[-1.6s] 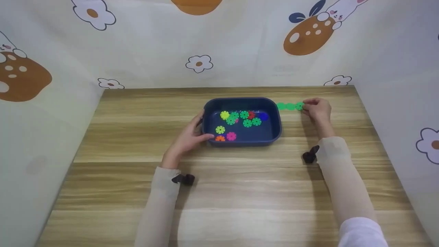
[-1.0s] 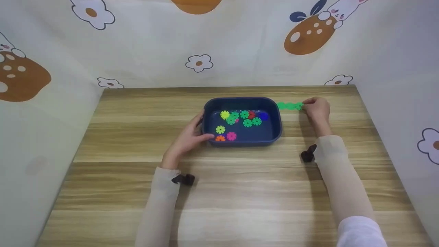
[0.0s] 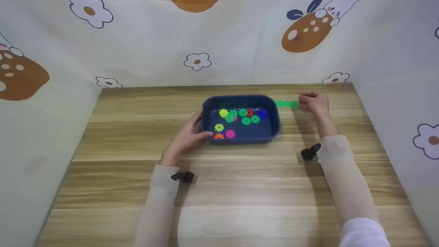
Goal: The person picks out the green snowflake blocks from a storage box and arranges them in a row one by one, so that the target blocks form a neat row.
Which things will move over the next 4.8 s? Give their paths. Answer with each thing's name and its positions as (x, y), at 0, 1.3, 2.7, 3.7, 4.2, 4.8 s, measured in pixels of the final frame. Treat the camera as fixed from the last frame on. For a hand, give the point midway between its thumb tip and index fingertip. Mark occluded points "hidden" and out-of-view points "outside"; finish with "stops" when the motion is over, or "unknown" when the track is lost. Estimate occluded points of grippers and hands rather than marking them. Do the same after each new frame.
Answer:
green snowflake block: (229, 118) (229, 118) (229, 118) (229, 118) (229, 114) (234, 109)
right hand: (297, 98) (247, 100) (229, 118) (228, 117) (228, 113) (234, 107)

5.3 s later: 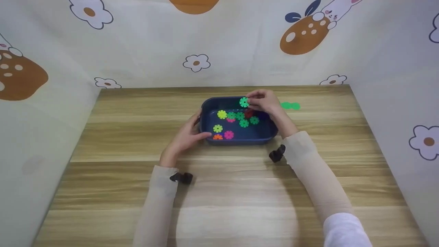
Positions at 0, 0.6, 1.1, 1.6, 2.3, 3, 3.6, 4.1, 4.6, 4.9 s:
green snowflake block: (245, 102) (261, 94) (276, 91) (289, 92) (303, 98) (307, 103) (307, 104) stops
right hand: (244, 101) (261, 93) (275, 91) (289, 92) (304, 98) (308, 103) stops

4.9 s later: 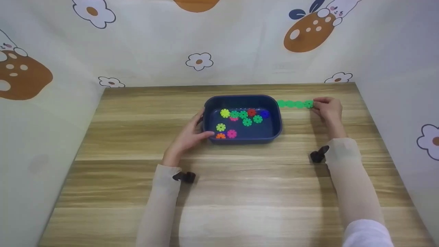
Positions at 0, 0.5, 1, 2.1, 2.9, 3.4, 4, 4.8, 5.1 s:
right hand: (311, 103) (312, 102) (310, 101) (296, 98) (277, 94) (260, 95) (244, 103) (232, 115) (232, 117)

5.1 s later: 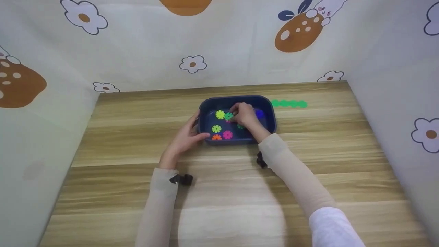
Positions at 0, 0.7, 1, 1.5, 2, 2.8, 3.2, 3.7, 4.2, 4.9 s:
green snowflake block: (228, 116) (226, 115) (226, 114) (232, 110) (241, 103) (266, 92) (284, 90) (302, 92) (312, 96) (313, 102)
right hand: (227, 118) (225, 114) (226, 112) (230, 108) (239, 101) (266, 91) (284, 89) (303, 92) (312, 96) (313, 102)

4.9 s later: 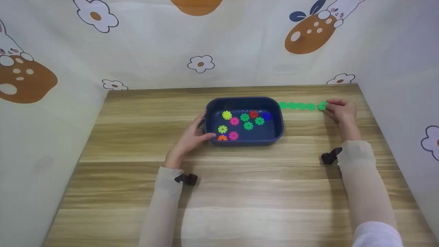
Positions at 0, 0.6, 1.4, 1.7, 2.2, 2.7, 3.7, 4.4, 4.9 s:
right hand: (322, 105) (322, 106) (320, 103) (314, 102) (302, 101) (290, 97) (262, 100) (251, 107) (247, 112)

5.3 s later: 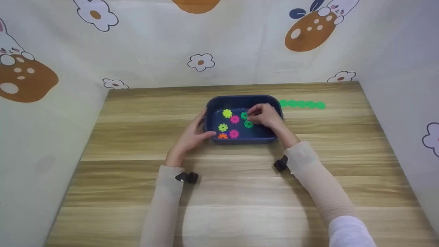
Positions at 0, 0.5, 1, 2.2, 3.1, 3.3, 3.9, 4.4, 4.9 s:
green snowflake block: (248, 123) (248, 125) (246, 126) (241, 125) (251, 110) (258, 105) (281, 96) (302, 92) (317, 92)
right hand: (244, 119) (246, 127) (243, 128) (238, 124) (250, 109) (257, 104) (279, 95) (301, 92) (317, 92)

